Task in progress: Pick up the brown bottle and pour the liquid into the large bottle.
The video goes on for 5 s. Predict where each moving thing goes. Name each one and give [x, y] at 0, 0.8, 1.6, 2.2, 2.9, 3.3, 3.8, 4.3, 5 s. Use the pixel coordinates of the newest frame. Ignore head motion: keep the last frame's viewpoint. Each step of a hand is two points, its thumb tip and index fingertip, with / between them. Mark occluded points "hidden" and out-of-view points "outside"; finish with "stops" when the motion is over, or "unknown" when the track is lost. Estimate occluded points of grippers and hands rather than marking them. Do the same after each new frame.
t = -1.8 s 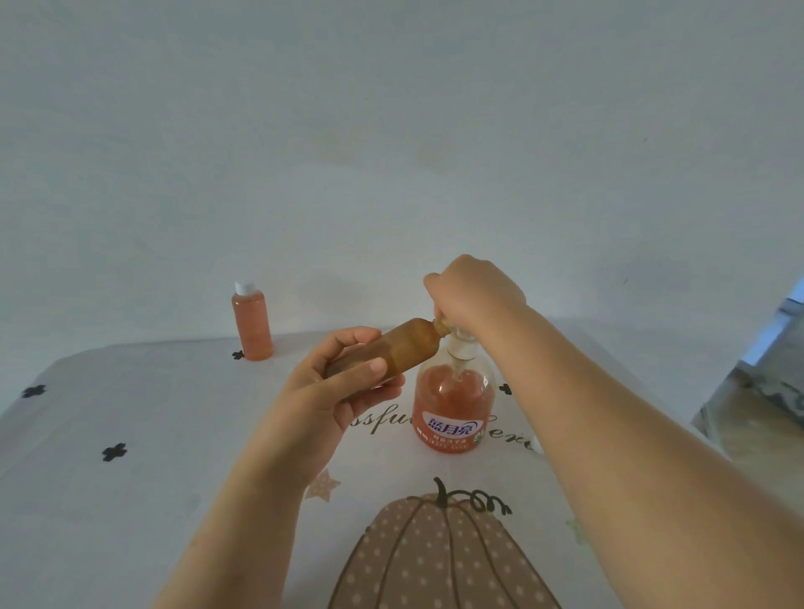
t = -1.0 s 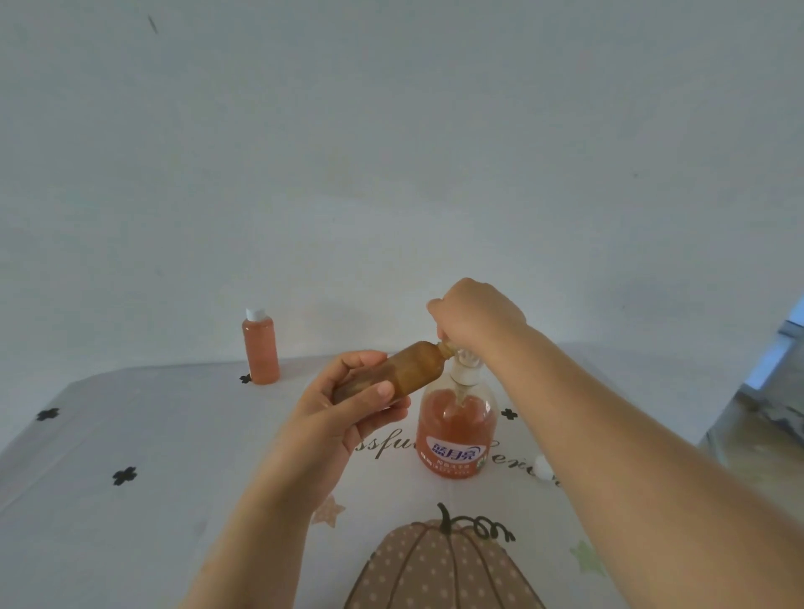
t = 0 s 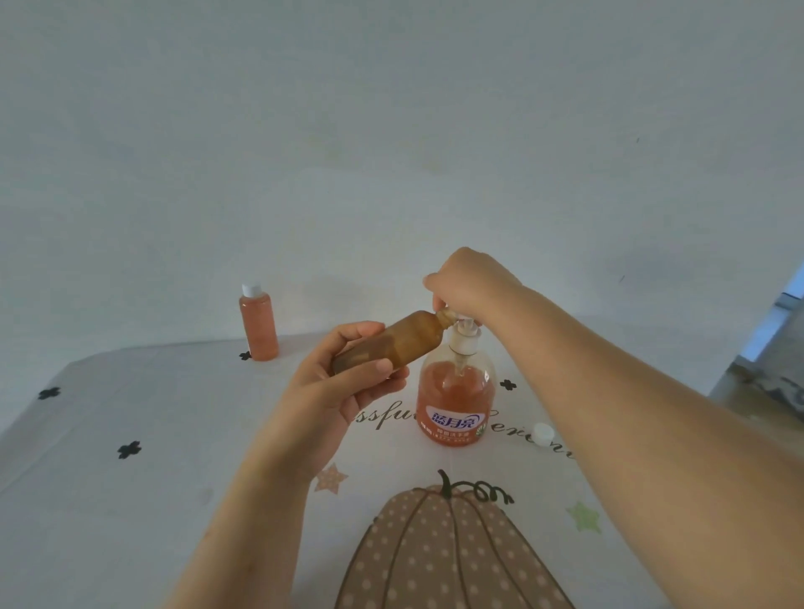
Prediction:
right hand: [442, 287]/[436, 302] [444, 285]/[440, 297] [439, 302]/[434, 308] [449, 286]/[444, 301] [451, 271]/[455, 289] [448, 286]/[441, 305] [446, 288]/[441, 308] [448, 283]/[444, 299] [446, 288]/[438, 302]

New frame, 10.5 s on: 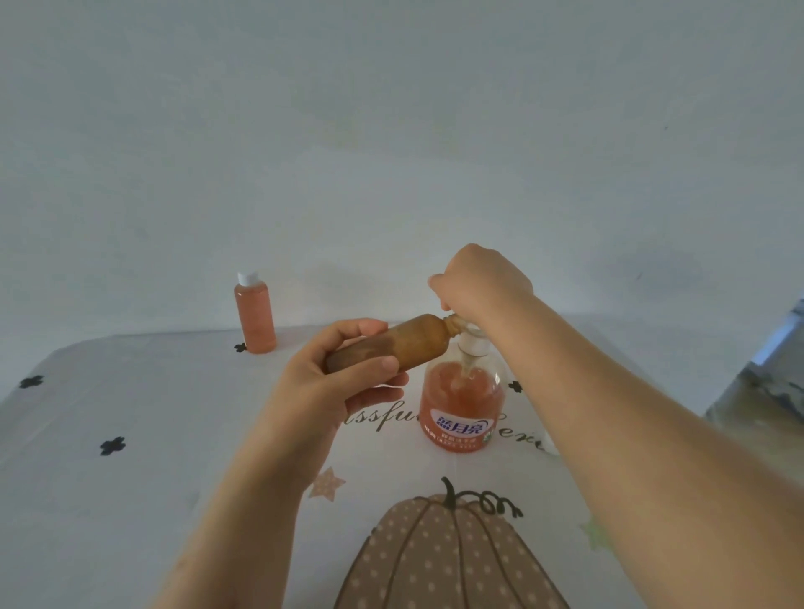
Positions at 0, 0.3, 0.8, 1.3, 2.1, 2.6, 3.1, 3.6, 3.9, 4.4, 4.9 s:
right hand: [449, 286]/[446, 298] [455, 270]/[459, 280] [451, 288]/[447, 299] [457, 269]/[458, 285] [454, 285]/[450, 299] [455, 269]/[456, 282] [453, 284]/[452, 297] [459, 269]/[463, 275] [451, 289]/[449, 299] [458, 275]/[455, 285] [451, 291]/[442, 299]

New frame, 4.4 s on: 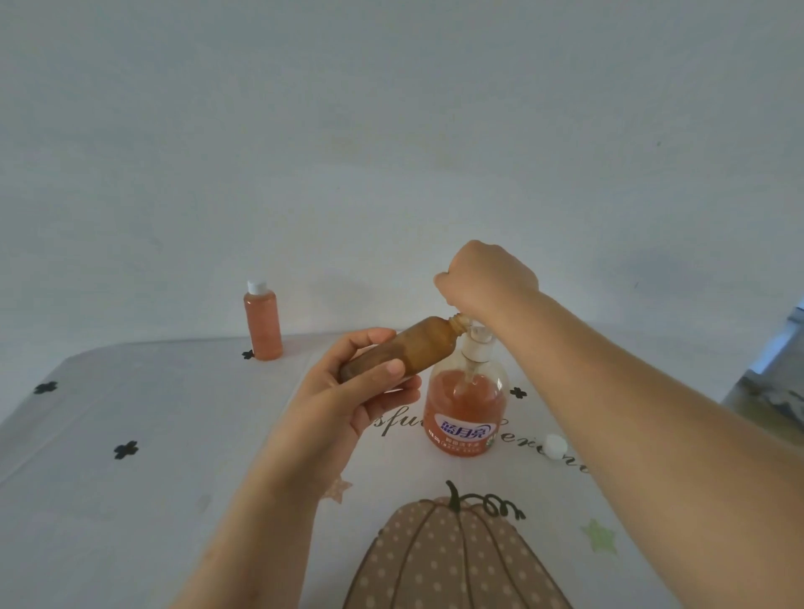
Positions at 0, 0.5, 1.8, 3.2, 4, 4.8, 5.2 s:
right hand: [460, 284]/[458, 294] [454, 300]/[446, 307] [455, 293]/[451, 304] [458, 281]/[458, 291] [462, 287]/[465, 293] [458, 293]/[455, 306] [459, 280]/[462, 295]

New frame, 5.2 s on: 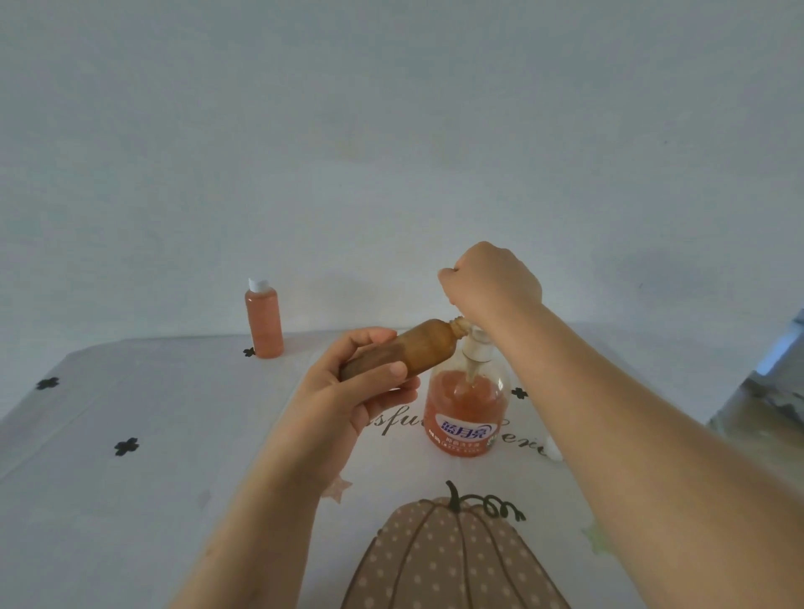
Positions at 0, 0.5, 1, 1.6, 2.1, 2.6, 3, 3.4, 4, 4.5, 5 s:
right hand: [462, 278]/[464, 293] [457, 273]/[459, 291] [458, 294]/[453, 307] [450, 262]/[467, 285] [453, 272]/[463, 298] [459, 265]/[469, 281] [454, 290]/[455, 303] [456, 266]/[467, 281] [457, 292]/[463, 299] [462, 271]/[468, 281] [457, 289]/[456, 302]

